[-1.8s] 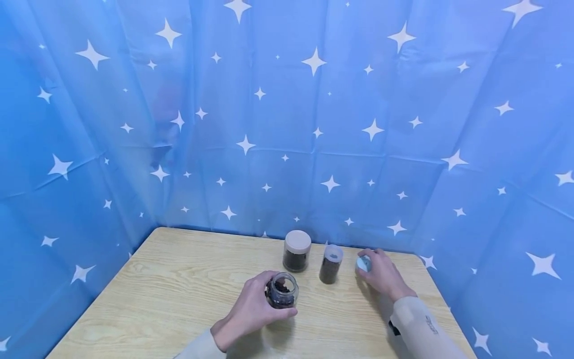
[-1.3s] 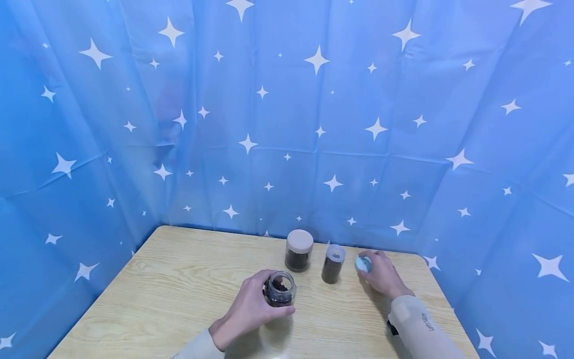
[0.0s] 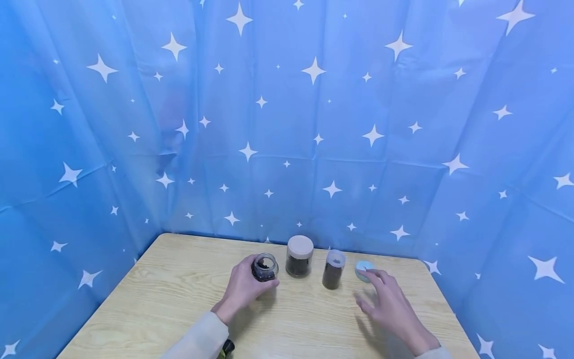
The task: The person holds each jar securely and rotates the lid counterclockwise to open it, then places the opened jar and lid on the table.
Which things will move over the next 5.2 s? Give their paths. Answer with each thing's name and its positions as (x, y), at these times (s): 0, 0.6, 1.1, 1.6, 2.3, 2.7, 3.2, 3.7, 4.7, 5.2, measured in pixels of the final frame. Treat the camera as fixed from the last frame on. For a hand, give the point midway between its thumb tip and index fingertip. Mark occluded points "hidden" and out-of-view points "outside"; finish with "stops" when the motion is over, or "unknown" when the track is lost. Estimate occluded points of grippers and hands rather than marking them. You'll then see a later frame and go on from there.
small glass jar of dark beans: (265, 268) (262, 257) stops
beige screw lid: (300, 245) (300, 245) (300, 245) (300, 245) (300, 245) (300, 245) (300, 246) (299, 246) (300, 250) (299, 257)
left hand: (277, 269) (272, 258) (270, 254) (268, 253) (280, 254) (300, 256) (304, 252) (304, 252) (308, 258) (308, 263)
right hand: (366, 286) (359, 302) (356, 308) (352, 309) (346, 307) (341, 302) (334, 297) (332, 296) (325, 294) (320, 289)

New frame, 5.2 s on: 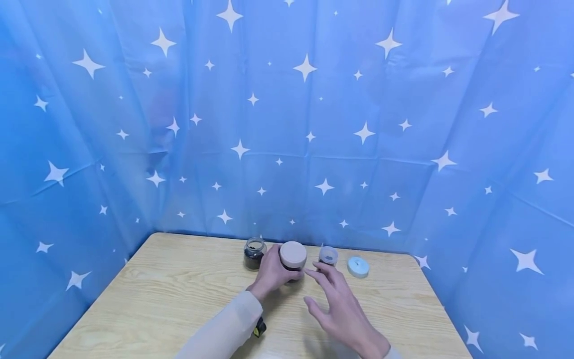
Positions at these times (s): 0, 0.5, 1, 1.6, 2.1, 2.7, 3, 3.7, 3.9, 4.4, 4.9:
wide clear jar of dark beans: (292, 268) (294, 276) (297, 285) (300, 291) (300, 295) (303, 304) (304, 307) (304, 315) stops
beige screw lid: (292, 254) (295, 259) (301, 273) (304, 278) (305, 279) (308, 288) (309, 290) (311, 299) stops
left hand: (301, 260) (305, 268) (310, 279) (312, 287) (316, 291) (319, 303) (320, 305) (324, 314) (326, 317) (325, 314) (319, 309)
right hand: (313, 285) (308, 275) (301, 274) (300, 277) (300, 277) (301, 288) (301, 291) (303, 304) (304, 306) (305, 306) (301, 303)

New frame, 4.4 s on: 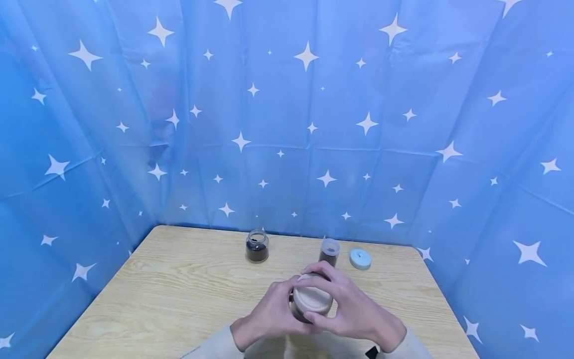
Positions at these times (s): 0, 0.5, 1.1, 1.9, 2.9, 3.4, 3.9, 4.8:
wide clear jar of dark beans: (308, 310) (303, 309) (301, 307) (301, 306) (300, 307) (300, 302) stops
beige screw lid: (313, 295) (310, 295) (306, 292) (306, 291) stops
left hand: (327, 307) (321, 302) (316, 302) (314, 302) (316, 303) (315, 298) stops
right hand: (306, 299) (302, 296) (300, 290) (300, 292) (304, 298) (301, 286) stops

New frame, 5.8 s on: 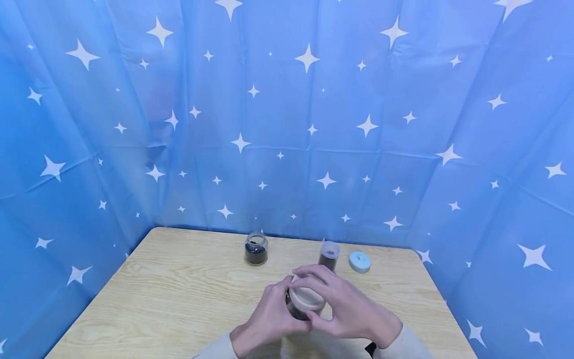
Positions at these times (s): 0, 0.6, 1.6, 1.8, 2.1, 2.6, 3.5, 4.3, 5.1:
right hand: (307, 302) (305, 303) (303, 290) (303, 291) (304, 291) (304, 297) (310, 306) (303, 297) (302, 295)

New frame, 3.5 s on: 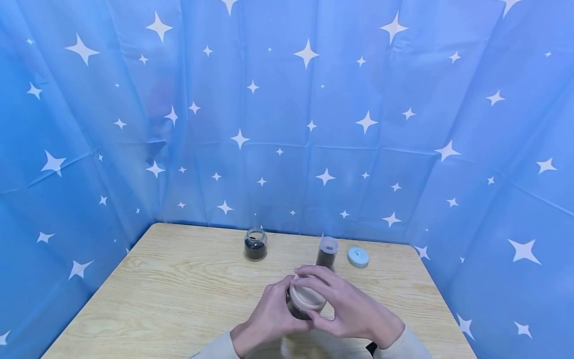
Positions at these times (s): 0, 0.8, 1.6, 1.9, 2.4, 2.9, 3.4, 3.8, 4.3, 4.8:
right hand: (309, 300) (302, 291) (301, 289) (301, 290) (302, 293) (306, 299) (306, 300) (303, 300) (300, 295) (301, 291)

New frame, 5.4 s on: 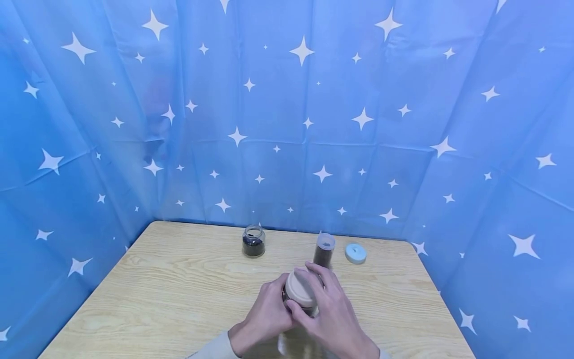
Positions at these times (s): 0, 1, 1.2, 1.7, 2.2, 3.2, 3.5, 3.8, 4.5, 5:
wide clear jar of dark beans: (299, 303) (299, 301) (299, 300) (298, 299) (297, 300) (296, 299) (296, 299) (296, 299) (297, 300) (298, 291)
beige screw lid: (302, 287) (303, 285) (304, 285) (302, 283) (302, 284) (301, 284) (301, 285) (301, 285) (302, 278) (314, 270)
right hand: (298, 287) (300, 288) (301, 288) (300, 288) (303, 295) (299, 288) (297, 289) (298, 288) (300, 281) (314, 270)

